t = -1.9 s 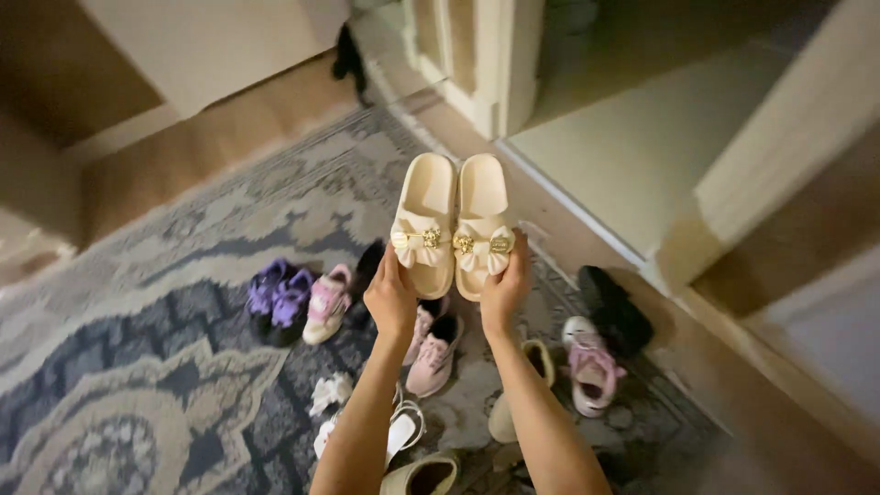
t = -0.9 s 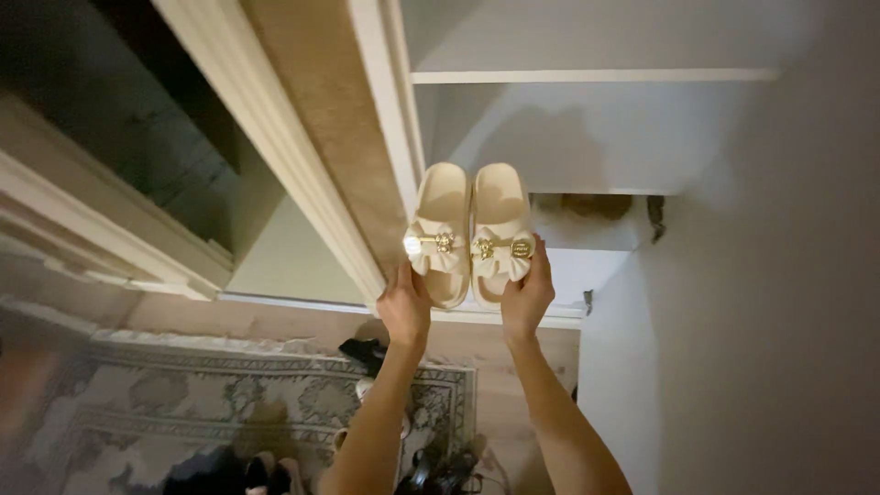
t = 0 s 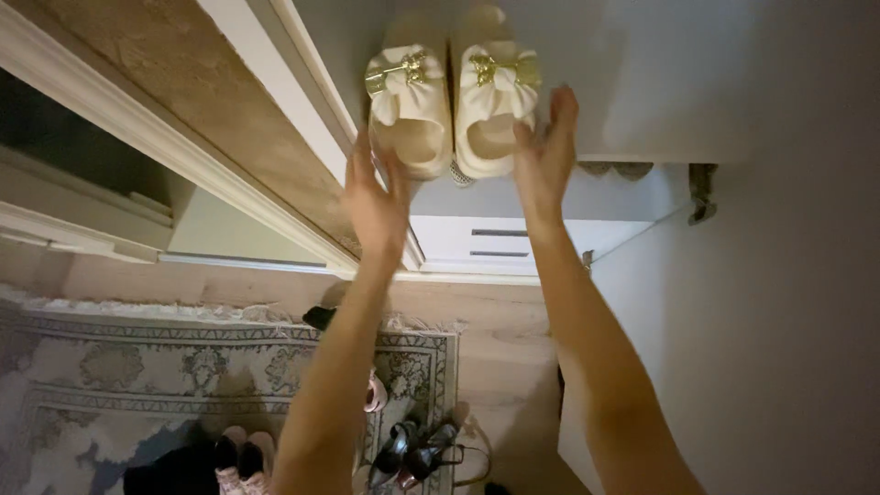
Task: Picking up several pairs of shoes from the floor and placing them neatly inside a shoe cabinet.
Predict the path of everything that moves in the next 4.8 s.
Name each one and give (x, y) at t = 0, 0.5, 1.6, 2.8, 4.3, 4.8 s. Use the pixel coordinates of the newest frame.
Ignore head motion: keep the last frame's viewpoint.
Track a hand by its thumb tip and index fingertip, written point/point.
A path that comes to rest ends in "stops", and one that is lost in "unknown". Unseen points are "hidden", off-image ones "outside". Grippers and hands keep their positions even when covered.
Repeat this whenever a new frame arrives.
cream slide sandal with bow and gold charms: (410, 99) (405, 102) (404, 103) (399, 103) (449, 150) hidden
cream slide sandal with bow and gold charms: (494, 94) (483, 102) (470, 99) (469, 97) (513, 159) hidden
left hand: (387, 149)/(368, 132) (414, 183)/(433, 138) (443, 141)/(427, 97) (444, 149)/(430, 107) (253, 292)/(207, 259) outside
right hand: (519, 123)/(563, 85) (479, 161)/(505, 129) (472, 114)/(494, 81) (474, 123)/(493, 85) (319, 254)/(317, 205) outside

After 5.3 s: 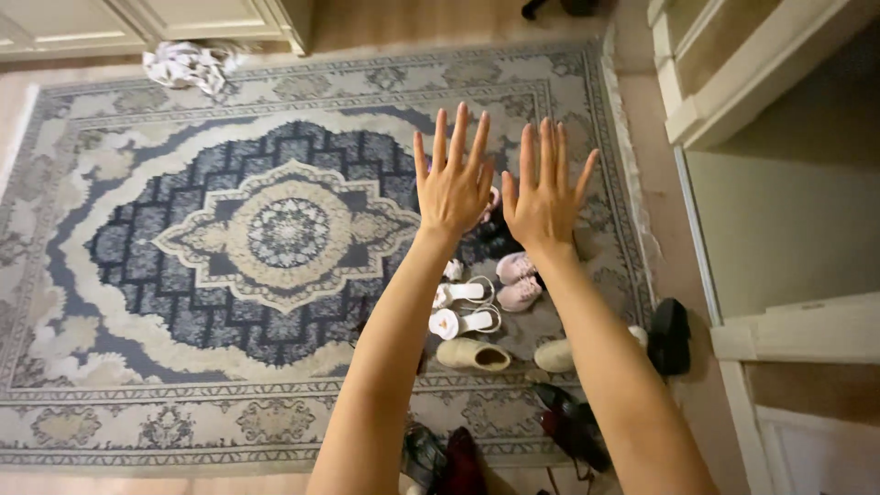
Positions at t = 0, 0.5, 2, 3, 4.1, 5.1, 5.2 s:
left hand: (489, 159)/(483, 115) (432, 115)/(421, 68) (506, 66)/(536, 10) (394, 359)/(430, 355) (145, 433)/(135, 455) outside outside
right hand: (506, 172)/(530, 127) (443, 110)/(462, 63) (501, 81)/(546, 52) (364, 372)/(387, 410) (107, 439)/outside (270, 487)/outside (294, 493)/outside

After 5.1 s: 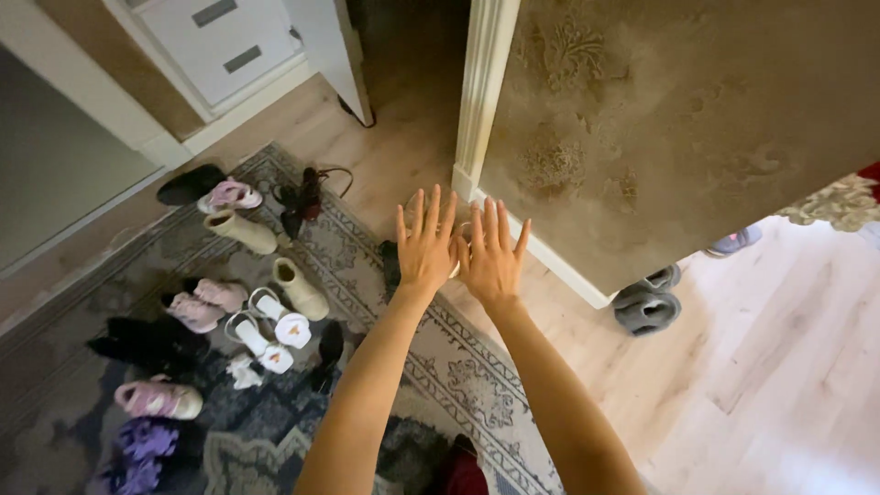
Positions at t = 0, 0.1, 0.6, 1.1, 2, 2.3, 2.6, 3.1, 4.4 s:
white perforated clog with brown lining: (456, 254) (456, 254) (456, 254) (456, 254) (448, 266) (447, 267) (448, 266) (450, 274) (453, 272)
white perforated clog with brown lining: (455, 264) (455, 264) (455, 264) (455, 264) (441, 283) (447, 281) (443, 281) (442, 283) (454, 276)
left hand: (461, 230)/(452, 195) (463, 226)/(455, 195) (468, 252)/(467, 231) (461, 265)/(462, 247) (457, 265)/(459, 256) (452, 271)/(458, 258) (456, 266)/(459, 257) (462, 270)/(460, 266) (470, 251)/(467, 252)
right hand: (461, 238)/(479, 206) (462, 235)/(478, 206) (474, 252)/(486, 235) (470, 267)/(480, 253) (473, 270)/(479, 262) (487, 256)/(494, 250) (472, 265)/(485, 254) (471, 280)/(482, 263) (477, 274)/(478, 267)

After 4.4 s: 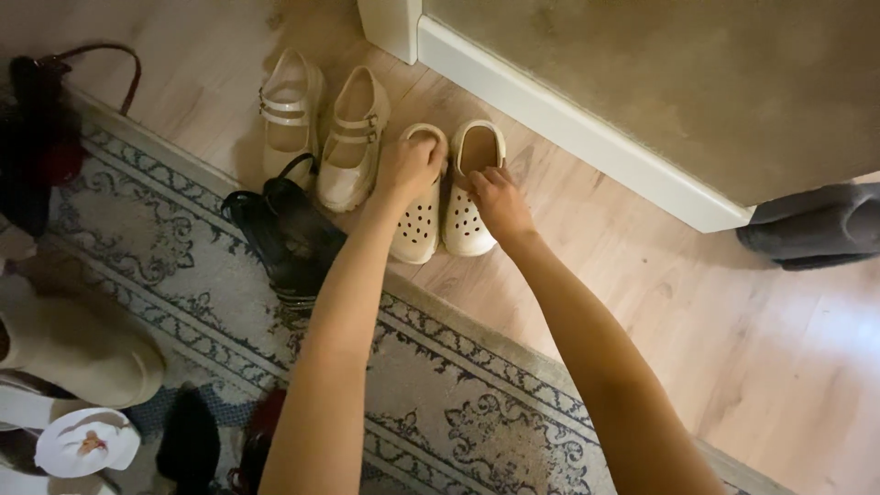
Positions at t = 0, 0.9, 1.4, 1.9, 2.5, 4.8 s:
white perforated clog with brown lining: (418, 195) (416, 196) (303, 151) hidden hidden hidden
white perforated clog with brown lining: (473, 188) (488, 184) (452, 58) hidden hidden hidden
left hand: (444, 139)/(436, 146) (423, 202)/(418, 198) (329, 171)/(336, 159) unknown
right hand: (470, 192)/(470, 175) (478, 184)/(475, 179) (447, 101)/(426, 83) unknown

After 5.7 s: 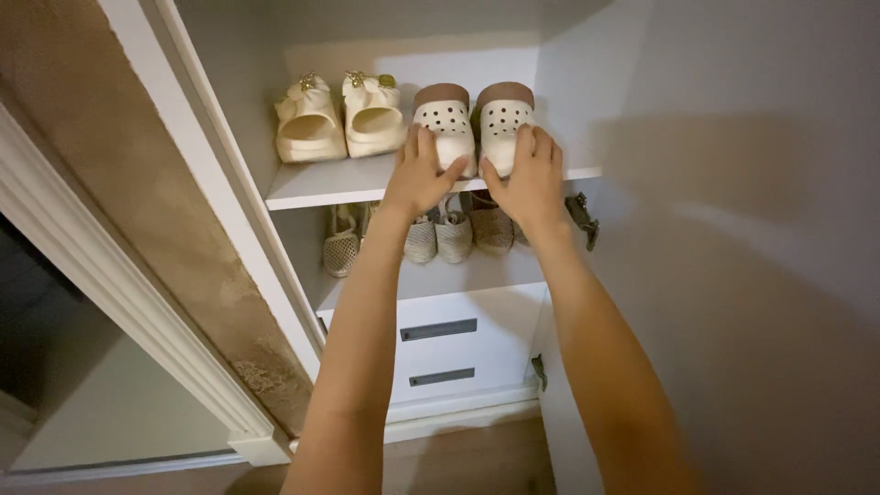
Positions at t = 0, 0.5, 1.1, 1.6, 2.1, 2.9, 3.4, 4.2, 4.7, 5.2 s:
cream slide sandal with bow and gold charms: (309, 121) (309, 121) (309, 121) (309, 121) (309, 121) (299, 136) stops
cream slide sandal with bow and gold charms: (373, 114) (373, 114) (373, 114) (373, 114) (359, 130) (343, 144) stops
white perforated clog with brown lining: (443, 128) (442, 123) (432, 124) (435, 126) (414, 139) stops
white perforated clog with brown lining: (505, 127) (502, 129) (487, 125) (479, 129) (482, 133) (485, 133) (445, 135) stops
left hand: (465, 163)/(427, 128) (465, 152)/(431, 119) (468, 147)/(437, 113) (461, 142)/(431, 110) (407, 152)/(380, 129) (357, 155)/(315, 137) (354, 148)/(315, 119) (338, 251)/(321, 194) (92, 334)/(27, 258) outside
right hand: (487, 164)/(523, 126) (486, 154)/(521, 119) (480, 157)/(519, 114) (478, 156)/(518, 106) (473, 159)/(505, 105) (478, 156)/(500, 107) (478, 146)/(508, 100) (354, 259)/(363, 195) (97, 345)/(70, 266) outside

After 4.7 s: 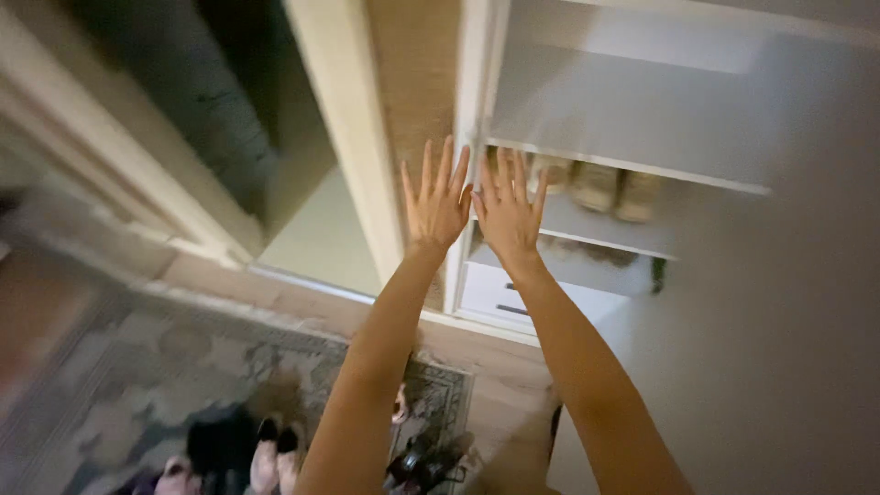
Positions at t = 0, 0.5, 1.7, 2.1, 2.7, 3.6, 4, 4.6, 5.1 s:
left hand: (470, 186)/(465, 146) (278, 237)/(247, 202) (12, 447)/outside outside outside outside outside outside (1, 489)/outside
right hand: (472, 192)/(485, 155) (280, 238)/(274, 200) (14, 440)/outside outside outside outside outside outside (51, 466)/(1, 444)

